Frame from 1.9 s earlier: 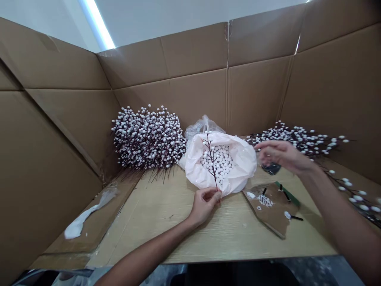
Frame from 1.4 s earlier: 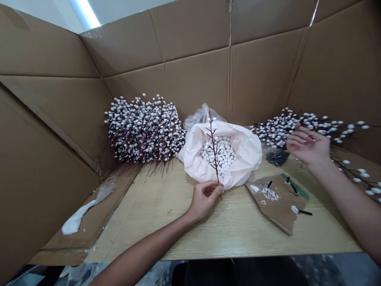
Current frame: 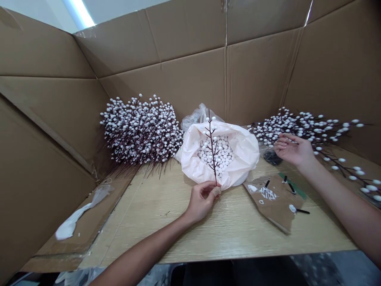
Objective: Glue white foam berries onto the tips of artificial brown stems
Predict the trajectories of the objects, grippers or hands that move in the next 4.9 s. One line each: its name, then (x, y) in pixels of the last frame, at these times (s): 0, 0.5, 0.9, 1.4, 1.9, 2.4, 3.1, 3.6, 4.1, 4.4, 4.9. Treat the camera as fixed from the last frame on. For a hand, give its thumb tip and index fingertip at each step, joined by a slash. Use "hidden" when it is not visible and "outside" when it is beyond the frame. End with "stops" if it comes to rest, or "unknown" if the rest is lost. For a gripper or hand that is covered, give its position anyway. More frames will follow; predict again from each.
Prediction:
small black glue applicator stick: (302, 211) (302, 211) (302, 211) (302, 211) (302, 211) (302, 211) (312, 195) (314, 191) (228, 153) (224, 160) (224, 163)
right hand: (284, 137)/(283, 133) (282, 139)/(282, 135) (281, 139)/(281, 135) (280, 139)/(280, 135) (282, 133)/(277, 131) (296, 184)/(296, 186) (313, 196)/(313, 201) (319, 200)/(314, 195) (236, 154)/(235, 153) (231, 160)/(228, 161) (231, 163)/(225, 164)

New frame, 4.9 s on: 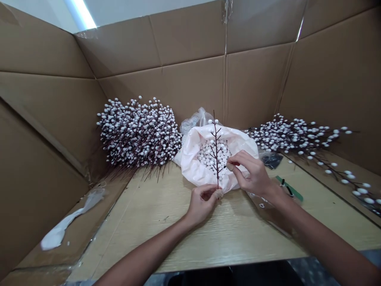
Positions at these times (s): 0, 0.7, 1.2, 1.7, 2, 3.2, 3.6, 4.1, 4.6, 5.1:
brown branched artificial stem: (216, 151) (217, 152) (218, 152) (226, 149) stops
small black glue applicator stick: (227, 166) (227, 166) (247, 144) (246, 146) (245, 147) (254, 141) (262, 129) (242, 124) (245, 125) (242, 127)
right hand: (232, 166)/(227, 167) (231, 163)/(231, 166) (251, 144)/(252, 142) (248, 145)/(247, 143) (247, 146)/(246, 145) (256, 138)/(257, 139) (262, 123)/(261, 125) (244, 123)/(243, 124) stops

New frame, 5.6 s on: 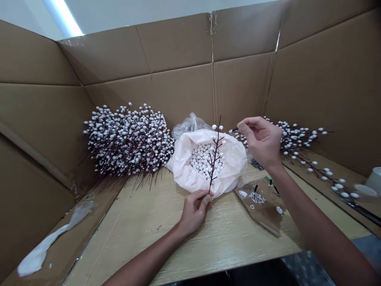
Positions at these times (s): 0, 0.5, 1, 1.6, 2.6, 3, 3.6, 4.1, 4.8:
brown branched artificial stem: (215, 155) (215, 155) (220, 156) (220, 158) (221, 157) (222, 158) (217, 154) (217, 153) (207, 156)
small black glue applicator stick: (235, 130) (235, 109) (239, 108) (240, 110) (241, 110) (246, 103) (292, 199) (286, 208) hidden
left hand: (211, 196)/(214, 199) (211, 196)/(214, 198) (211, 196)/(215, 199) (212, 196)/(216, 198) (212, 196)/(215, 197) (210, 196)/(215, 197) (214, 195)/(216, 193) (217, 198)/(217, 195) (219, 201)/(218, 199)
right hand: (239, 125)/(240, 126) (233, 102)/(234, 104) (238, 100)/(236, 103) (237, 103)/(234, 106) (237, 102)/(236, 106) (245, 97)/(245, 99) (293, 198)/(294, 197) (291, 207)/(288, 208) (251, 211)/(243, 199)

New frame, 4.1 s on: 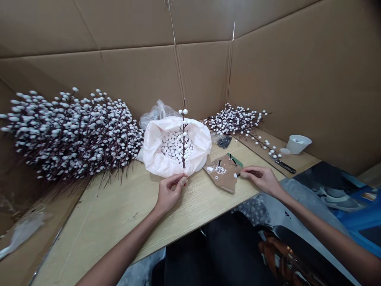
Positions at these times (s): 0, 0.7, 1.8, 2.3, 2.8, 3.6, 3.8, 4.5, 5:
brown branched artificial stem: (184, 140) (175, 143) (155, 131) (145, 70) (131, 67) (131, 62) (134, 60) (134, 63) (125, 52)
left hand: (187, 179)/(188, 176) (188, 180)/(188, 180) (168, 151)/(168, 148) (164, 116)/(163, 110) (153, 116)/(151, 111) (162, 115)/(157, 111) (162, 115)/(157, 110) (160, 115)/(155, 111) (157, 112)/(152, 109)
right hand: (242, 174)/(241, 175) (212, 182)/(208, 174) (172, 163)/(170, 162) (171, 140)/(178, 145) unknown

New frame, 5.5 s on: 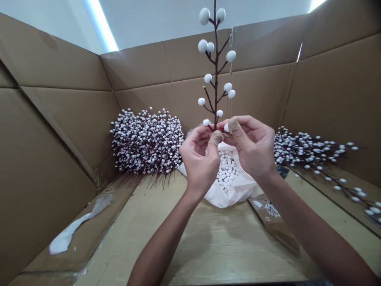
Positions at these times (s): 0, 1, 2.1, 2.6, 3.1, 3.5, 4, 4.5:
brown branched artificial stem: (216, 79) (222, 87) (221, 78) (195, 97) (191, 110) (177, 122) (181, 124) (188, 119)
white foam berry: (227, 127) (226, 128) (225, 127) (212, 119) (202, 124) (193, 137) (195, 139) (203, 150)
left hand: (223, 132)/(220, 131) (224, 133)/(223, 131) (225, 133)/(224, 129) (211, 127)/(206, 125) (186, 124)/(186, 113) (187, 122)/(177, 118) (191, 125)/(184, 121) (202, 134)/(195, 130)
right hand: (230, 124)/(227, 125) (228, 125)/(227, 125) (229, 123)/(227, 126) (214, 160)/(210, 158) (202, 167)/(205, 168) (200, 169)/(199, 176) (205, 170)/(206, 171) (214, 164)/(210, 162)

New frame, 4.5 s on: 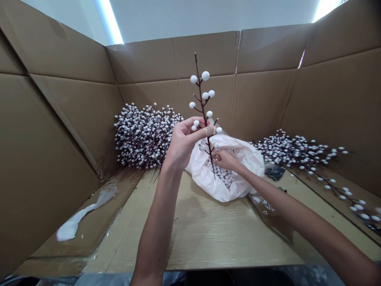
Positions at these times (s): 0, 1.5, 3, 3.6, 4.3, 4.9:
brown branched artificial stem: (204, 116) (226, 130) (221, 126) (219, 132) (209, 132) (202, 135)
white foam berry: hidden (245, 126) (235, 132) (232, 132) (216, 120) (211, 124)
left hand: (216, 130)/(209, 127) (238, 140)/(229, 134) (236, 142)/(224, 136) (233, 140)/(222, 131) (218, 128)/(206, 121) (202, 120)/(195, 114)
right hand: (216, 162)/(212, 160) (250, 122)/(244, 127) (238, 129)/(234, 133) (239, 127)/(230, 131) (213, 165)/(214, 164) (206, 165)/(213, 167)

